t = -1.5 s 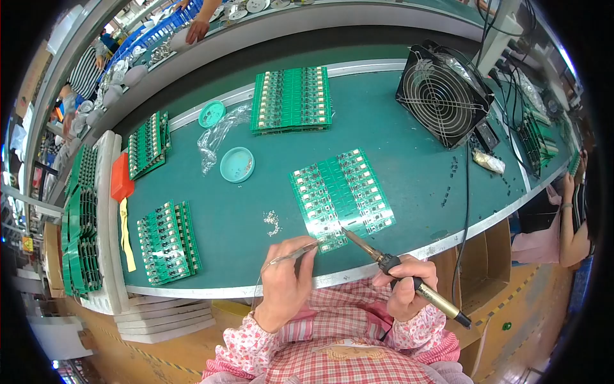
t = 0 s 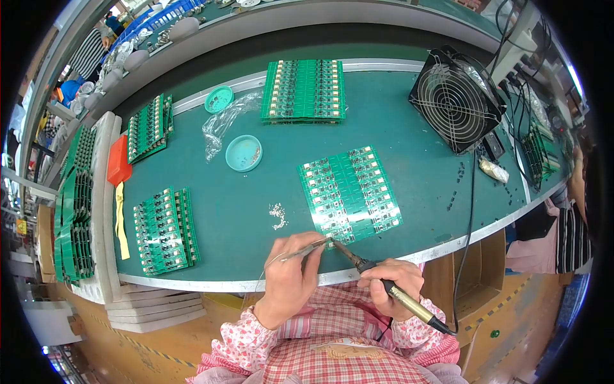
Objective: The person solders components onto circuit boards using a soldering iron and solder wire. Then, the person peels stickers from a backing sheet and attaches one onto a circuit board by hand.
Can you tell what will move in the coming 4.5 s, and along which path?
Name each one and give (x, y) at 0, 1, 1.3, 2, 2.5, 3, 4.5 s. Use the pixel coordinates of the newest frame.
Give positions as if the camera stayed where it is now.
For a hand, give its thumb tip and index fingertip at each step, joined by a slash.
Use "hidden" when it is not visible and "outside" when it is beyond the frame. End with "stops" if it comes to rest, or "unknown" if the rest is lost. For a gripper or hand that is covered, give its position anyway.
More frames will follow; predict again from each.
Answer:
soldering iron: (386, 283) (388, 280) (404, 274) (391, 277) (388, 285) (397, 282) (523, 227)
right hand: (368, 280)/(367, 272) (369, 279)/(369, 273) (387, 274)/(385, 268) (373, 276)/(371, 271) (374, 285)/(370, 281) (379, 280)/(376, 276) (523, 224)/(523, 211)

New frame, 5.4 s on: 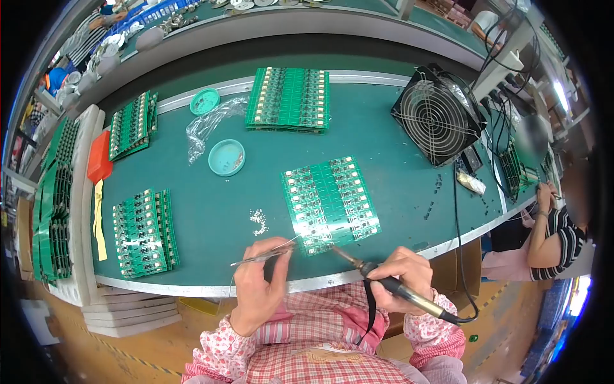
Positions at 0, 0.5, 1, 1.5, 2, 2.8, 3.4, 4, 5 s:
soldering iron: (389, 282) (372, 282) (377, 281) (389, 267) (388, 263) (387, 264) (387, 264) (387, 266) (397, 294)
metal tweezers: (263, 255) (265, 257) (273, 257) (239, 256) (234, 241) (239, 239) (240, 239) (283, 265) (289, 265)
solder wire: (240, 264) (242, 265) (245, 266) (222, 263) (216, 250) (219, 249) (220, 251) (256, 273) (261, 272)
left hand: (282, 253)/(282, 244) (285, 254)/(284, 245) (291, 257)/(289, 247) (260, 252)/(258, 243) (252, 240)/(251, 232) (255, 238)/(254, 230) (256, 239)/(254, 232) (299, 263)/(300, 254) (302, 263)/(303, 254)
right hand: (366, 282)/(375, 274) (354, 279)/(354, 274) (357, 279)/(365, 271) (374, 263)/(377, 257) (376, 260)/(380, 250) (376, 262)/(380, 251) (376, 262)/(381, 251) (371, 259)/(377, 252) (396, 298)/(395, 282)

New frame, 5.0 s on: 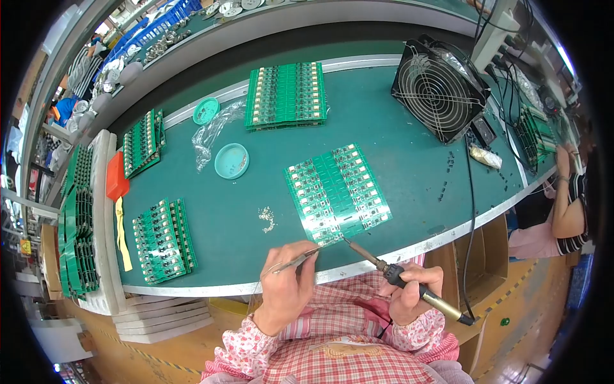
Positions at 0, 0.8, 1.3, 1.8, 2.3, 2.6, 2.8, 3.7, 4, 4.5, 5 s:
soldering iron: (408, 283) (400, 276) (385, 284) (376, 292) (364, 303) (381, 296) (381, 291) (402, 283) (398, 242) (414, 222) (453, 227)
metal tweezers: (297, 259) (298, 259) (297, 260) (297, 261) (298, 260) (298, 260) (299, 260) (298, 260) (280, 259) (277, 266) (252, 280)
solder wire: (271, 268) (270, 269) (270, 269) (270, 269) (270, 269) (270, 269) (271, 268) (270, 268) (261, 265) (258, 269) (235, 283)
green circuit board panel: (338, 194) (338, 194) (338, 194) (338, 194) (338, 194) (338, 194) (338, 194) (338, 194) (337, 196) (342, 192) (363, 220)
left hand: (311, 256)/(310, 247) (311, 256)/(311, 249) (310, 256)/(311, 247) (311, 257)/(312, 248) (312, 257)/(313, 247) (312, 257)/(312, 247) (311, 256)/(312, 247) (312, 256)/(311, 247) (301, 258)/(300, 248) (304, 265)/(301, 253) (271, 275)/(263, 265)
right hand: (406, 288)/(406, 271) (390, 276)/(394, 266) (372, 282)/(379, 273) (355, 291)/(368, 281) (346, 297)/(360, 287) (361, 293)/(374, 284) (362, 286)/(373, 279) (388, 283)/(396, 271) (381, 244)/(387, 222) (385, 216)/(409, 199) (421, 232)/(451, 206)

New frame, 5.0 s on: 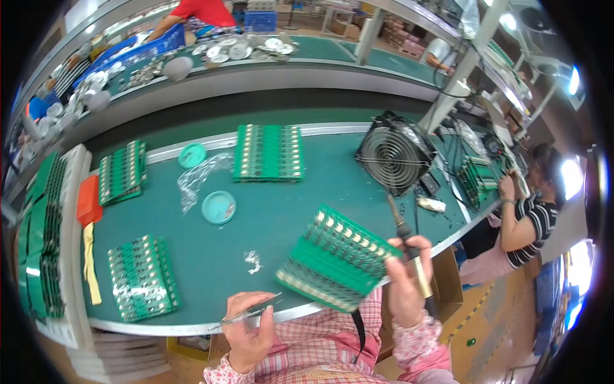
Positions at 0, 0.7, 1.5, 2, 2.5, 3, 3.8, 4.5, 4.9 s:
soldering iron: (412, 253) (298, 244) (337, 280) (343, 264) (345, 265) (345, 264) (354, 267) (369, 274) (369, 274)
metal tweezers: (249, 313) (239, 303) (237, 300) (236, 297) (217, 261) (218, 262) (249, 272) (270, 272) (271, 272)
solder wire: (233, 316) (218, 312) (254, 314) (210, 303) (202, 273) (203, 275) (234, 280) (251, 280) (251, 281)
green circuit board panel: (338, 259) (316, 275) (315, 281) (314, 277) (314, 275) (313, 275) (320, 277) (327, 276) (327, 277)
left hand: (266, 308)/(261, 298) (258, 301)/(252, 293) (293, 309)/(302, 292) (248, 296)/(246, 287) (235, 261)/(229, 256) (235, 262)/(231, 257) (269, 271)/(267, 263) (281, 270)/(282, 262) (283, 271)/(283, 263)
right hand: (388, 260)/(408, 240) (300, 260)/(291, 247) (324, 295)/(324, 285) (328, 278)/(328, 269) (333, 276)/(330, 261) (334, 276)/(331, 261) (343, 278)/(342, 262) (358, 277)/(358, 263) (355, 278)/(359, 265)

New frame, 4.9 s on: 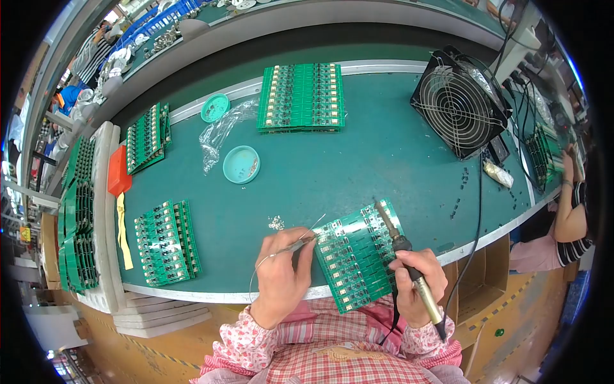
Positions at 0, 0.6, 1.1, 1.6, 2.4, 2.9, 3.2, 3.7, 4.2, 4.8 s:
soldering iron: (411, 266) (395, 261) (391, 263) (380, 261) (378, 270) (395, 264) (383, 253) (375, 245) (381, 245) (381, 244)
metal tweezers: (294, 246) (295, 245) (295, 245) (296, 245) (297, 243) (297, 244) (296, 242) (272, 267) (235, 232) (235, 236)
solder wire: (269, 255) (267, 255) (267, 256) (266, 257) (266, 258) (266, 259) (266, 257) (249, 276) (219, 246) (219, 251)
right hand: (393, 267)/(400, 253) (381, 268)/(388, 253) (379, 265)/(382, 255) (366, 262)/(368, 252) (360, 276)/(362, 263) (380, 264)/(381, 254) (371, 262)/(373, 241) (363, 256)/(365, 233) (368, 255)/(370, 232) (368, 255)/(370, 232)

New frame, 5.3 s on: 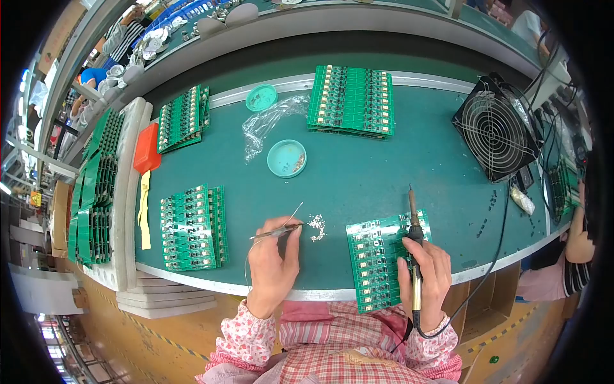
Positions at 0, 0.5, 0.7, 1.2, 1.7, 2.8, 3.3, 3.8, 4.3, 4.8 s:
soldering iron: (416, 253) (421, 254) (427, 258) (427, 260) (431, 281) (417, 283) (411, 287) (424, 279) (411, 254) (414, 250)
metal tweezers: (276, 231) (300, 244) (326, 246) (334, 246) (335, 246) (336, 247) (336, 247) (335, 246) (280, 225) (277, 220)
solder wire: (257, 242) (278, 250) (299, 254) (304, 253) (304, 254) (303, 256) (303, 256) (303, 256) (260, 241) (257, 233)
left hand: (294, 230)/(292, 221) (323, 245)/(324, 238) (345, 249)/(347, 241) (346, 247)/(349, 241) (347, 248)/(351, 239) (347, 249)/(351, 240) (347, 248)/(351, 240) (348, 247)/(352, 241) (304, 227)/(302, 220) (298, 224)/(294, 217)
right hand: (401, 263)/(408, 241) (404, 264)/(413, 241) (410, 268)/(421, 244) (412, 268)/(422, 246) (413, 283)/(423, 269) (404, 280)/(406, 274) (395, 286)/(398, 278) (407, 280)/(412, 266) (388, 272)/(403, 241) (390, 269)/(406, 239)

